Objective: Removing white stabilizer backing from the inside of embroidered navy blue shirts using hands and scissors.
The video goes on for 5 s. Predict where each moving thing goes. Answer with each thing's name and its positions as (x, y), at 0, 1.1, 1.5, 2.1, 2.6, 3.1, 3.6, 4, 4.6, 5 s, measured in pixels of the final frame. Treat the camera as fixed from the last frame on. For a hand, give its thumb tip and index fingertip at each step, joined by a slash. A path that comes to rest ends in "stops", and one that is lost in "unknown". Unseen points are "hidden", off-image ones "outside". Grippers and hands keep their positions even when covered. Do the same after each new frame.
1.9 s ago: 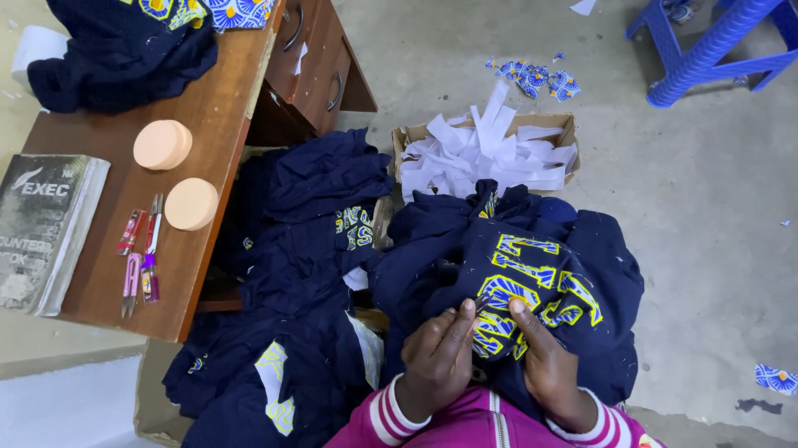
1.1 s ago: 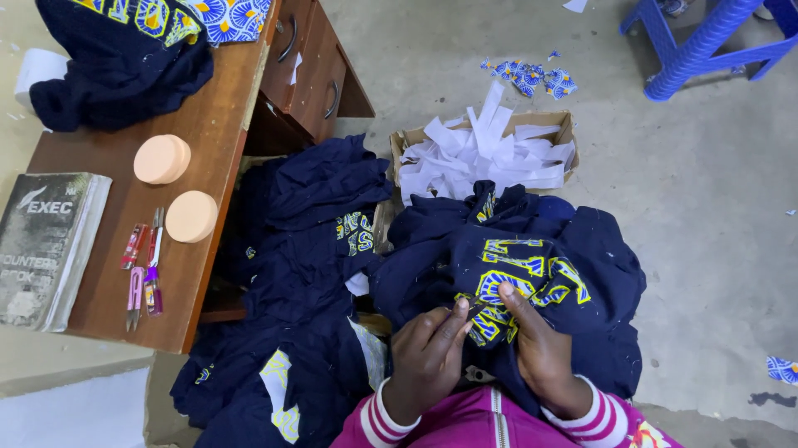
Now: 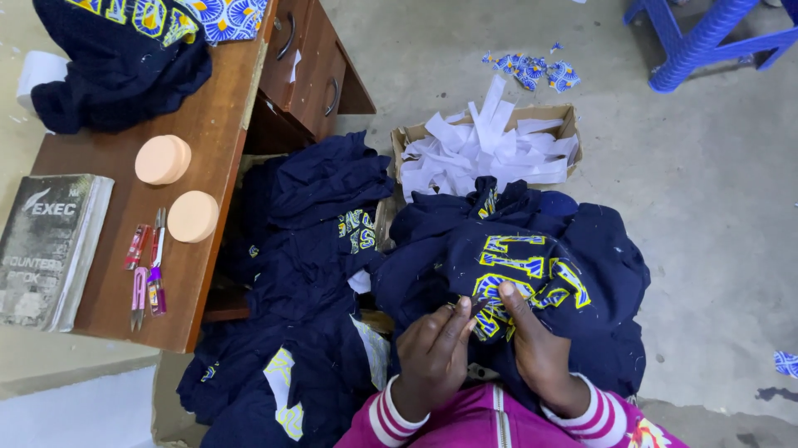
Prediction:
purple thread snips: (471, 311) (452, 304) (460, 326) (463, 320) (398, 285) (407, 319) (469, 325) (511, 329) (516, 338) (516, 339)
left hand: (470, 321)/(466, 299) (463, 303)/(467, 283) (474, 329)/(457, 284) (480, 329)/(463, 311) (415, 282)/(407, 281) (442, 333)/(431, 326) (482, 273)/(487, 244) (511, 347)/(509, 304) (519, 350)/(521, 317) (516, 348)/(521, 318)
right hand: (507, 290)/(508, 270) (500, 313)/(489, 294) (509, 309)/(499, 293) (500, 328)/(488, 305) (525, 381)/(518, 362) (533, 301)/(480, 252) (542, 271)/(526, 263) (560, 291)/(548, 310) (563, 293)/(553, 310) (565, 292)/(552, 304)

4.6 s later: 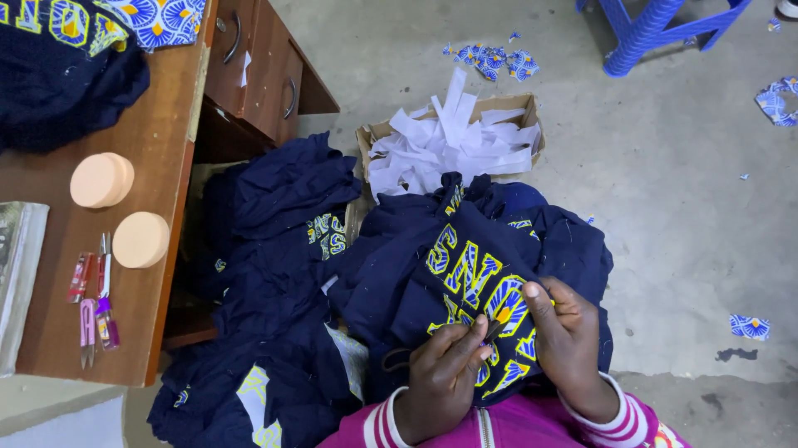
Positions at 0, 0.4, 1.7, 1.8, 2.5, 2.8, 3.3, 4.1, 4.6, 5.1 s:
purple thread snips: (484, 339) (484, 340) (485, 340) (485, 340) (487, 339) (486, 339) (483, 342) (483, 343) (482, 344) (463, 319)
left hand: (487, 350)/(488, 317) (485, 348)/(487, 319) (489, 353)/(487, 320) (488, 351)/(489, 321) (486, 350)/(489, 319) (484, 347)/(488, 319) (490, 352)/(487, 320) (487, 347)/(489, 320) (486, 349)/(487, 323) (463, 329)/(469, 303)
right hand: (529, 289)/(520, 307) (531, 289)/(519, 301) (520, 302)/(520, 312) (521, 303)/(521, 311) (520, 303)/(522, 313) (520, 302)/(520, 310) (516, 306)/(516, 318) (521, 306)/(518, 335) (519, 309)/(518, 339) (521, 309)/(520, 341)

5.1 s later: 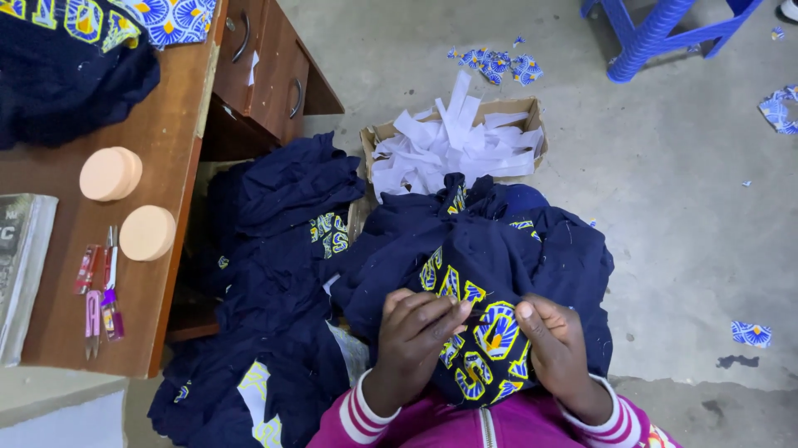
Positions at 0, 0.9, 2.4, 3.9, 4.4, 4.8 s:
purple thread snips: (464, 316) (479, 316) (471, 310) (488, 329) (501, 334) (499, 336)
left hand: (464, 327)/(470, 301) (476, 323)/(489, 300) (469, 321)/(487, 299) (485, 340)/(488, 309) (500, 348)/(499, 323) (500, 350)/(498, 324)

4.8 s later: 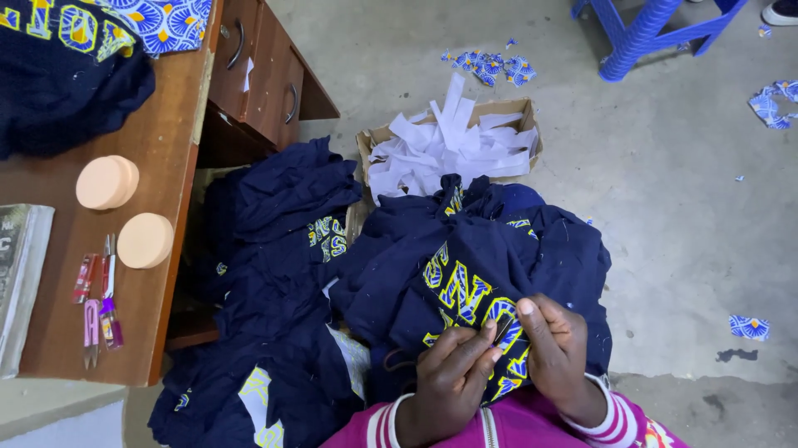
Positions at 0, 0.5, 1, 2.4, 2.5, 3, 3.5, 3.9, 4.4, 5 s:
navy shirt with embroidered ISK LIONS lettering: (496, 301) (498, 301) (498, 301) (494, 285) (498, 284) (498, 272) (500, 281) stops
purple thread snips: (496, 337) (493, 334) (460, 327) (414, 251) (429, 253) (396, 302) (422, 310) (442, 317) (469, 325) (464, 320)
left hand: (498, 352)/(495, 325) (496, 351)/(491, 321) (479, 336)/(477, 297) (436, 267)/(431, 225) (444, 252)/(446, 221) (413, 290)/(405, 268) (457, 435)/(487, 443) (482, 344)/(501, 313) (482, 333)/(474, 289) (467, 330)/(458, 305)
right hand: (525, 307)/(514, 331) (525, 303)/(515, 329) (529, 286)/(524, 309) (501, 238)/(509, 234) (507, 238)/(513, 233) (547, 323)/(521, 296) (513, 307)/(492, 283) (534, 313)/(511, 313) (504, 331)/(489, 315) (523, 338)/(514, 337)

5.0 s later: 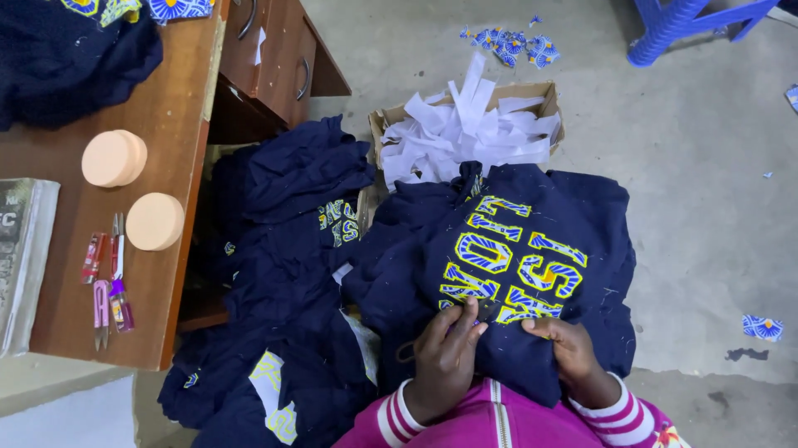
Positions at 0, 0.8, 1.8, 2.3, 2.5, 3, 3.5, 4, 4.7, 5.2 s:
purple thread snips: (480, 316) (484, 323) (484, 328) (488, 325) (486, 325) (494, 330) (482, 322) (478, 336) (457, 310) (462, 303)
left hand: (482, 326)/(474, 300) (487, 336)/(483, 307) (482, 342)/(479, 316) (485, 337)/(484, 314) (485, 337)/(482, 311) (493, 341)/(494, 312) (480, 330)/(479, 308) (487, 342)/(484, 311) (456, 320)/(457, 294) (454, 317)/(459, 291)
right hand: (534, 333)/(525, 331) (534, 342)/(527, 333) (544, 331)/(533, 308) (538, 333)/(533, 313) (541, 333)/(533, 312) (543, 325)/(530, 304) (535, 325)/(528, 304) (534, 320)/(517, 308) (529, 336)/(513, 334) (535, 340)/(521, 337)

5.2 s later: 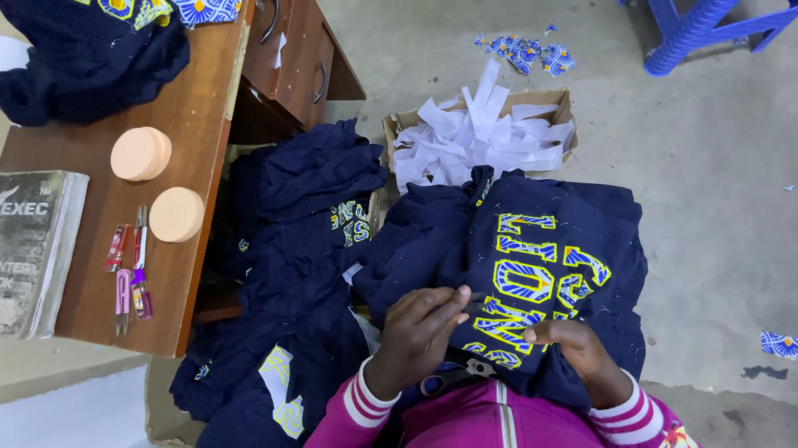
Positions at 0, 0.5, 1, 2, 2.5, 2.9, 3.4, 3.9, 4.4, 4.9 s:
navy shirt with embroidered ISK LIONS lettering: (534, 286) (537, 292) (538, 294) (528, 288) (517, 290) (522, 293) (522, 296) (527, 296) (518, 298) (521, 300)
purple thread snips: (471, 302) (474, 308) (479, 309) (467, 328) (526, 345) (483, 309) (502, 308) (510, 309) (507, 323) (496, 310)
left hand: (463, 316)/(468, 290) (462, 318)/(476, 295) (455, 318)/(478, 302) (476, 335)/(477, 302) (522, 356)/(535, 337) (488, 318)/(488, 287) (503, 325)/(503, 295) (511, 322)/(508, 298) (509, 327)/(507, 305) (490, 320)/(494, 299)
right hand: (542, 344)/(529, 341) (543, 349)/(533, 344) (555, 345)/(545, 347) (485, 360)/(483, 354) (565, 301)/(546, 296) (545, 305)/(531, 302) (558, 281)/(522, 282) (560, 290)/(531, 284) (551, 302)/(525, 295) (565, 291)/(526, 282)

